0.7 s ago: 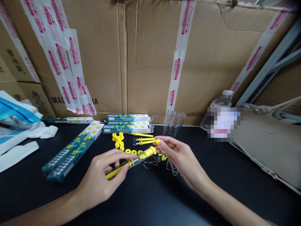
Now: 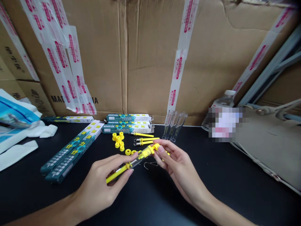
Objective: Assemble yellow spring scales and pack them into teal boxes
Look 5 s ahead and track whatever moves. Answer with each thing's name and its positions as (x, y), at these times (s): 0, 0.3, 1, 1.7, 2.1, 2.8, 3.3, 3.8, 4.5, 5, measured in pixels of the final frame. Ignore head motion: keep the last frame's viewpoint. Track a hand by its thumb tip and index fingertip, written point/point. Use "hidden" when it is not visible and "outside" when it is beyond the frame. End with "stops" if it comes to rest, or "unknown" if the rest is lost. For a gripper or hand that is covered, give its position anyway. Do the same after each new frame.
left hand: (130, 170)/(137, 157) (129, 172)/(135, 161) (129, 174)/(139, 163) stops
right hand: (158, 146)/(154, 142) (161, 143)/(157, 140) (161, 145)/(159, 143) (157, 150)/(153, 142) (156, 148)/(158, 152) (158, 147)/(156, 145) (157, 147)/(159, 154) (157, 147)/(156, 152) (159, 146)/(154, 144) (157, 147)/(155, 152)

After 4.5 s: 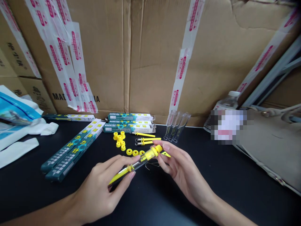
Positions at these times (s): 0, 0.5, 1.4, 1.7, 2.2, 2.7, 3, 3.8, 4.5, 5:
clear and yellow spring scale: (129, 169) (129, 169) (130, 170) (131, 171) (131, 169) (132, 164) (138, 165) (148, 170) (149, 175) (148, 177)
small yellow cap nut: (159, 148) (158, 149) (158, 151) (158, 147) (157, 147) (159, 147) (160, 146) (164, 138) stops
left hand: (129, 173)/(140, 160) (129, 173)/(140, 161) (130, 176)/(143, 160) (129, 176)/(142, 161) (130, 188)/(135, 158) (132, 169)/(133, 148) (114, 204)/(144, 154) (139, 223)/(155, 172) outside/(140, 203) outside/(145, 204)
right hand: (162, 147)/(156, 144) (160, 148)/(158, 152) (157, 150)/(153, 147) (158, 149)/(153, 140) (156, 147)/(151, 139) (158, 146)/(155, 141) (159, 145)/(156, 138) (165, 138)/(160, 128) (165, 140)/(154, 133) (164, 143)/(162, 145)

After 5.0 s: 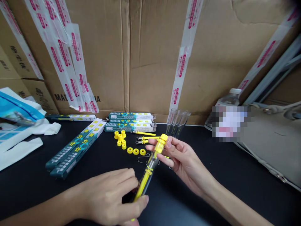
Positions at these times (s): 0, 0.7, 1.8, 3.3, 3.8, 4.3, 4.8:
clear and yellow spring scale: (148, 175) (147, 175) (147, 175) (147, 164) (147, 164) (146, 153) (148, 155)
small yellow cap nut: (164, 137) (161, 139) (159, 140) (167, 134) (166, 135) (171, 134) (170, 133)
left hand: (142, 222)/(145, 200) (141, 225)/(146, 203) (138, 219)/(148, 204) (138, 191)/(146, 188) (136, 197)/(146, 186) (124, 168)/(140, 169) (128, 175)/(143, 174)
right hand: (164, 141)/(161, 143) (161, 145)/(154, 134) (159, 146)/(153, 139) (167, 137)/(163, 131) (165, 138)/(166, 141) (167, 136)/(163, 129) (169, 135)/(167, 129)

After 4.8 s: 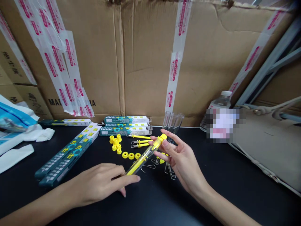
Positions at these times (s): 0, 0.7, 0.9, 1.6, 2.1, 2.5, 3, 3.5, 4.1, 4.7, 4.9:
left hand: (122, 181)/(138, 180) (128, 190)/(138, 187) (128, 190)/(136, 190) (128, 188)/(137, 181) (128, 191)/(138, 183) (128, 195)/(134, 192) (129, 192)/(137, 190) (126, 191)/(137, 190) stops
right hand: (163, 139)/(161, 133) (161, 139)/(157, 135) (161, 139)/(162, 144) (165, 136)/(158, 129) (163, 138)/(156, 129) (162, 138)/(156, 128) (160, 140)/(153, 132) (160, 140)/(156, 137) (160, 140)/(157, 136) (160, 140)/(158, 140) (162, 140)/(158, 133)

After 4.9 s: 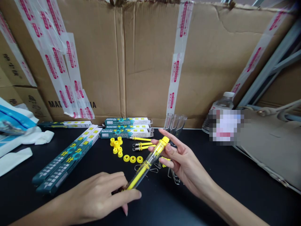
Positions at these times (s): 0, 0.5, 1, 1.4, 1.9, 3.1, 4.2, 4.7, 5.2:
clear and yellow spring scale: (145, 167) (145, 167) (145, 165) (144, 164) (141, 162) (132, 159) (124, 165) (123, 163) (119, 161)
small yellow cap nut: (166, 140) (165, 140) (164, 139) (165, 139) (164, 141) (159, 147) (151, 162) (148, 161) (144, 163)
left hand: (128, 197)/(138, 198) (127, 196)/(138, 198) (129, 197)/(140, 192) (126, 191)/(140, 187) (120, 182)/(140, 178) (124, 166)/(126, 158) (118, 165)/(127, 158) (126, 165)/(128, 159) (112, 166)/(132, 156)
right hand: (165, 143)/(160, 135) (164, 143)/(160, 135) (165, 141)/(160, 134) (166, 141)/(158, 133) (164, 142)/(158, 135) (157, 150)/(152, 143) (148, 165)/(144, 156) (173, 162)/(180, 164) (180, 165)/(188, 170)

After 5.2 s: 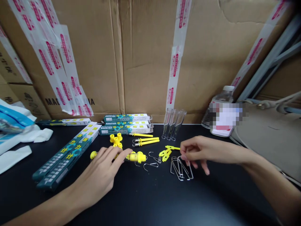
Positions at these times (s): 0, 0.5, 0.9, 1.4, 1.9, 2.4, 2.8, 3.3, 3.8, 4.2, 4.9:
clear and yellow spring scale: (119, 156) (115, 166) (115, 165) (110, 167) (114, 169) (112, 174) (112, 172) (111, 171) (108, 175) (110, 175) (114, 177)
small yellow cap nut: (144, 158) (145, 163) (143, 160) (138, 160) (143, 166) (142, 168) (143, 166) (141, 171) hidden hidden (144, 169)
U-shaped metal handle: (186, 167) (170, 167) (166, 160) (144, 169) (144, 165) (143, 168) (144, 168) (142, 174) (141, 173) (140, 172) (143, 167)
U-shaped metal handle: (183, 168) (180, 173) (176, 170) stops
left hand: (112, 161)/(131, 152) (130, 170)/(132, 157) (127, 167)/(130, 160) (126, 167)/(133, 160) (134, 174)/(134, 166) (127, 170)/(132, 170) (135, 173)/(133, 167) (136, 175)/(131, 172) (132, 175)/(129, 177) (134, 174)/(132, 178) (137, 176)/(135, 176)
right hand: (179, 158)/(187, 163) (170, 159)/(160, 159) (165, 157)/(164, 154) (143, 161)/(141, 163) (148, 162)/(140, 159) (149, 166)/(138, 163) (151, 166)/(138, 160) (144, 171)/(141, 171) (147, 179)/(137, 168) (148, 170)/(144, 178) (153, 166)/(143, 171)

